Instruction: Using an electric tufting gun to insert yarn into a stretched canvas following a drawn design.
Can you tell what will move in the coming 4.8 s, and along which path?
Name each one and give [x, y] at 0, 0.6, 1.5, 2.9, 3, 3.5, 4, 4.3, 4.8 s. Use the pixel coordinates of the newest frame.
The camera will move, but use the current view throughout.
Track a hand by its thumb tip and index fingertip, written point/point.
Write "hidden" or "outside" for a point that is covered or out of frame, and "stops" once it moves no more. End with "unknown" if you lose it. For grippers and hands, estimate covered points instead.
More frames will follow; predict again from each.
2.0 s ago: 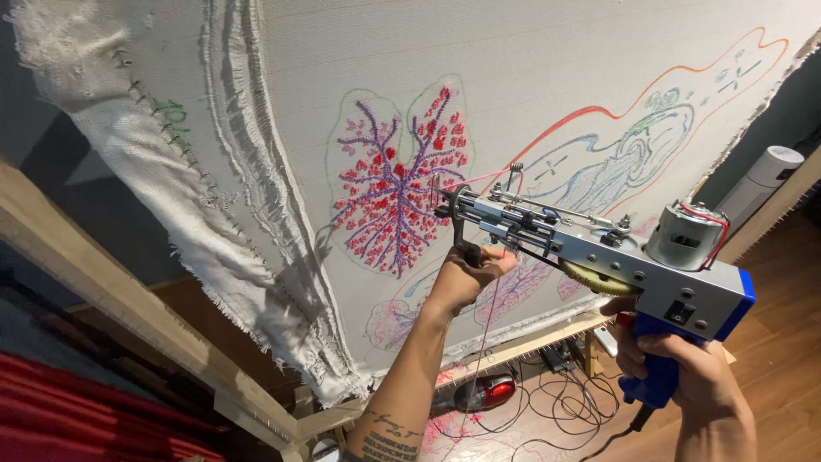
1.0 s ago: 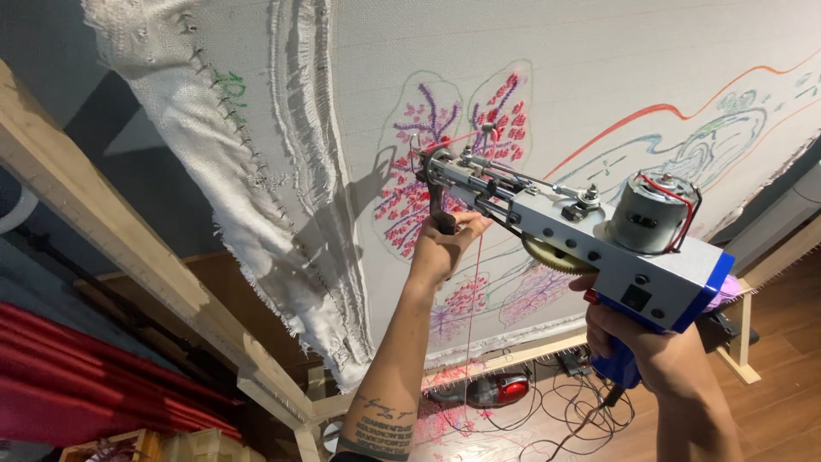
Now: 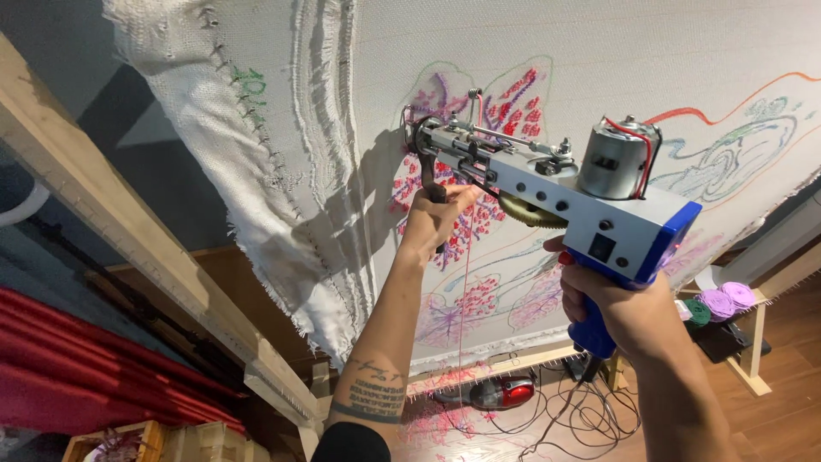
blue and silver tufting gun: [577, 212] [572, 206] [627, 217] [588, 210] [582, 208] [571, 210] [596, 205] [647, 222] [617, 223]
pink yarn strand: [467, 263] [461, 266] [478, 297] [470, 289] [467, 287] [469, 279] [477, 281] [485, 307] [477, 306]
left hand: [473, 190]/[475, 188] [477, 188]/[478, 200] [495, 209]/[505, 210] [493, 214]/[491, 210] [495, 209]/[494, 203] [489, 197]/[478, 190] [489, 201]/[486, 194] [502, 218]/[507, 223] [497, 239]/[495, 241]
right hand: [564, 278]/[558, 249] [565, 279]/[563, 260] [626, 293]/[609, 259] [582, 288]/[574, 257] [578, 288]/[569, 258] [563, 287]/[564, 264] [588, 287]/[582, 253] [649, 308]/[620, 267] [621, 311]/[603, 272]

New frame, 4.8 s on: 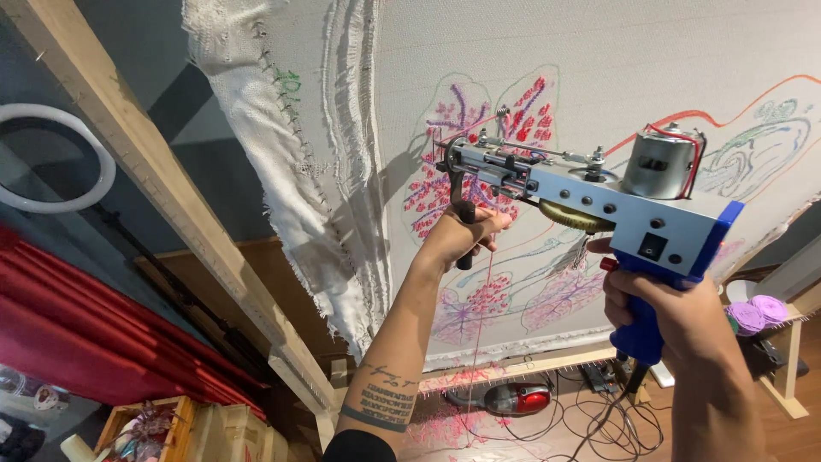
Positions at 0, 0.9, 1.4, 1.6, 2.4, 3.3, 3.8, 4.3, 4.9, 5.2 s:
blue and silver tufting gun: [616, 205] [605, 210] [601, 203] [582, 200] [582, 197] [640, 202] [620, 202] [593, 188] [585, 204] [602, 201]
pink yarn strand: [486, 285] [479, 279] [477, 277] [474, 270] [476, 267] [500, 284] [490, 283] [484, 269] [478, 265] [486, 268]
left hand: [505, 223]/[505, 226] [506, 212]/[505, 214] [503, 208]/[504, 210] [494, 195]/[492, 204] [497, 184]/[495, 183] [512, 216]/[512, 215] [508, 218]/[508, 221] [501, 194]/[499, 196] [500, 191]/[501, 193] [508, 197]/[505, 191]
right hand: [616, 283]/[600, 249] [604, 275]/[595, 248] [597, 272]/[586, 246] [570, 268]/[565, 240] [570, 263]/[570, 239] [639, 286]/[617, 242] [616, 281]/[600, 244] [583, 258]/[577, 233] [573, 274]/[569, 245] [595, 265]/[583, 242]

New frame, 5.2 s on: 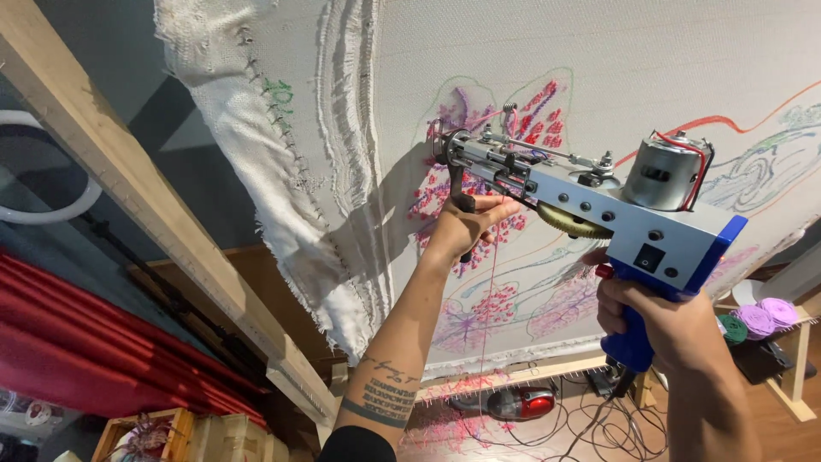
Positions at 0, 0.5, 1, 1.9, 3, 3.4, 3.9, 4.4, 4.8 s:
blue and silver tufting gun: [616, 216] [601, 214] [601, 211] [646, 213] [635, 222] [611, 214] [586, 206] [595, 211] [634, 212]
pink yarn strand: [491, 282] [494, 284] [493, 275] [500, 292] [500, 297] [498, 285] [491, 274] [502, 275] [521, 286]
left hand: [515, 209]/[512, 202] [514, 202]/[511, 200] [511, 197]/[508, 193] [514, 208]/[520, 212] [521, 226]/[518, 224] [516, 213]/[514, 209] [507, 193]/[500, 194] [511, 195]/[503, 190] [506, 214]/[518, 200]
right hand: [609, 285]/[596, 260] [596, 280]/[592, 253] [592, 282]/[592, 258] [649, 292]/[627, 260] [638, 299]/[619, 265] [605, 283]/[597, 257] [583, 277]/[580, 255] [590, 280]/[588, 254] [635, 288]/[615, 255]

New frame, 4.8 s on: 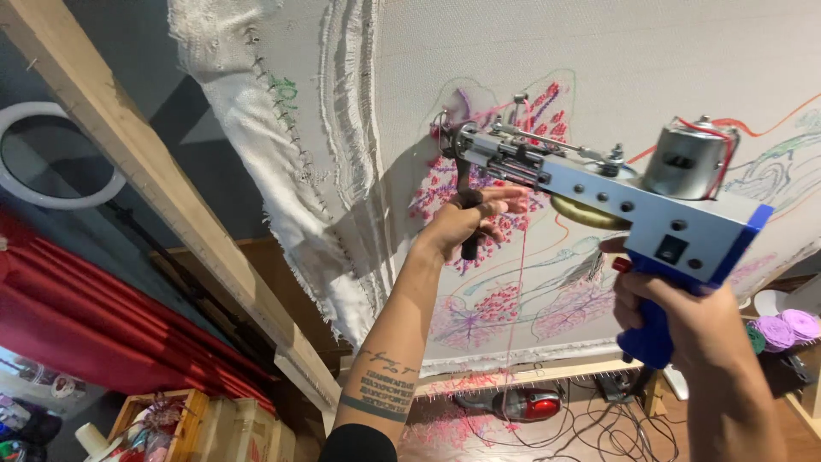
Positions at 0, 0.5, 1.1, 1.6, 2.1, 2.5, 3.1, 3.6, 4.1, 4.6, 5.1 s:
blue and silver tufting gun: [635, 208] [682, 225] [680, 243] [675, 247] [671, 242] [661, 235] [675, 233] [667, 231] [664, 228] [661, 229] [652, 224]
pink yarn strand: [520, 280] [517, 294] [519, 301] [510, 308] [509, 307] [500, 306] [512, 296] [509, 297] [505, 300] stops
left hand: [507, 208]/[520, 194] [539, 225]/[540, 222] [534, 231]/[543, 232] [529, 235]/[538, 236] [530, 242]/[529, 246] [521, 240]/[522, 245] [528, 224]/[536, 227] [527, 225]/[535, 228] [512, 242]/[525, 240] [512, 244]/[516, 245] [526, 241]/[514, 245]
right hand: [631, 284]/[613, 251] [687, 311]/[669, 266] [688, 324]/[660, 285] [686, 325]/[654, 294] [680, 324]/[650, 276] [668, 320]/[637, 273] [680, 315]/[644, 279] [671, 312]/[638, 271] [672, 312]/[636, 269] [665, 312]/[636, 269] [658, 309]/[628, 266]

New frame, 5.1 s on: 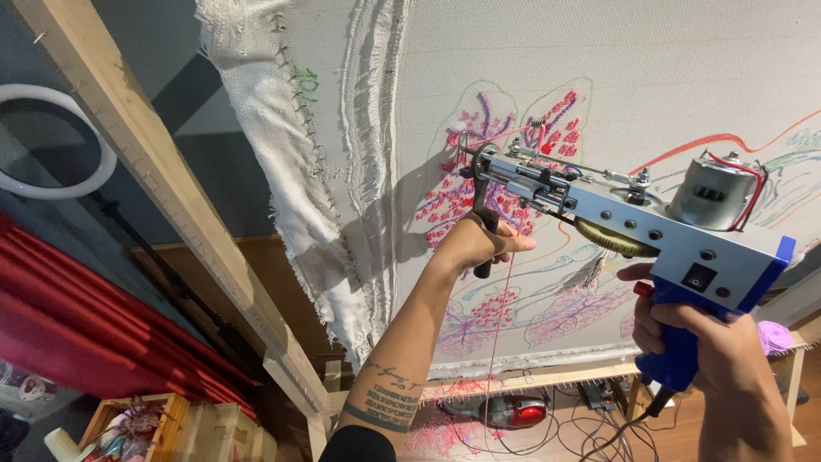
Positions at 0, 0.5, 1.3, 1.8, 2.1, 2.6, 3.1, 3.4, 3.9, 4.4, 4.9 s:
blue and silver tufting gun: [654, 235] [607, 226] [599, 220] [666, 230] [682, 237] [656, 231] [629, 222] [598, 214] [608, 213] [640, 230] [701, 274]
pink yarn strand: [503, 305] [493, 293] [510, 279] [528, 291] [521, 297] [511, 301] [512, 293] [504, 277] [520, 269] [520, 286] [535, 308]
left hand: [530, 247]/[518, 251] [522, 218]/[515, 222] [513, 202]/[512, 201] [534, 216]/[543, 215] [542, 226]/[546, 228] [531, 239]/[529, 243] [526, 220]/[524, 224] [514, 200]/[513, 199] [516, 197]/[518, 196] [532, 207]/[536, 207] [565, 239]/[567, 244]
right hand: [661, 316]/[632, 275] [605, 307]/[591, 266] [592, 299]/[588, 261] [666, 319]/[641, 268] [683, 328]/[652, 272] [658, 322]/[632, 273] [623, 307]/[607, 265] [588, 289]/[591, 256] [593, 287]/[598, 253] [629, 315]/[619, 263] [710, 369]/[683, 309]

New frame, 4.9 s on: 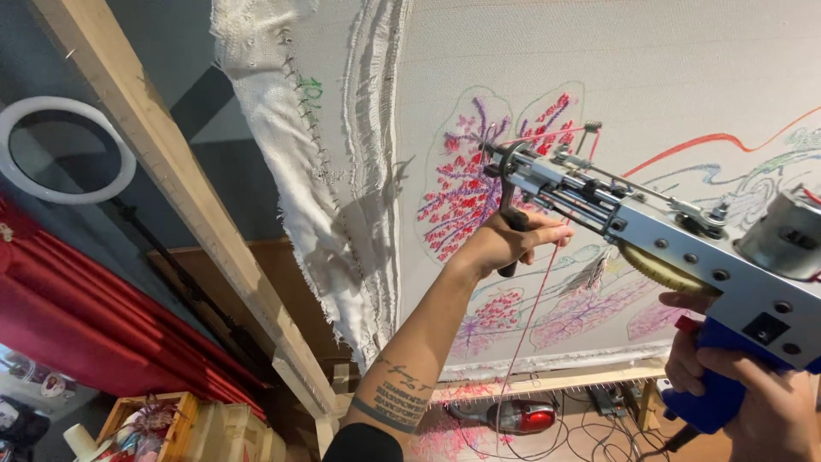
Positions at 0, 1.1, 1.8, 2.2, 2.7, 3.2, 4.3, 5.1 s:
blue and silver tufting gun: [699, 267] [700, 276] [701, 276] [689, 280] [655, 300] [653, 298] [650, 241] [625, 223]
pink yarn strand: [536, 302] [566, 302] [568, 306] [553, 306] [519, 337] [510, 341] [508, 293] [507, 286]
left hand: [566, 234]/[568, 238] [449, 158]/[448, 159] [446, 160]/[445, 156] [461, 203]/[453, 206] [527, 280]/[535, 274] [523, 291]/[533, 284] [527, 219]/[524, 215] [519, 212]/[522, 207]
right hand: [708, 360]/[683, 302] [708, 370]/[675, 315] [710, 374]/[684, 317] [694, 373]/[665, 318] [682, 380]/[643, 329] [675, 373]/[645, 327] [649, 321]/[624, 281] [621, 301]/[604, 268]

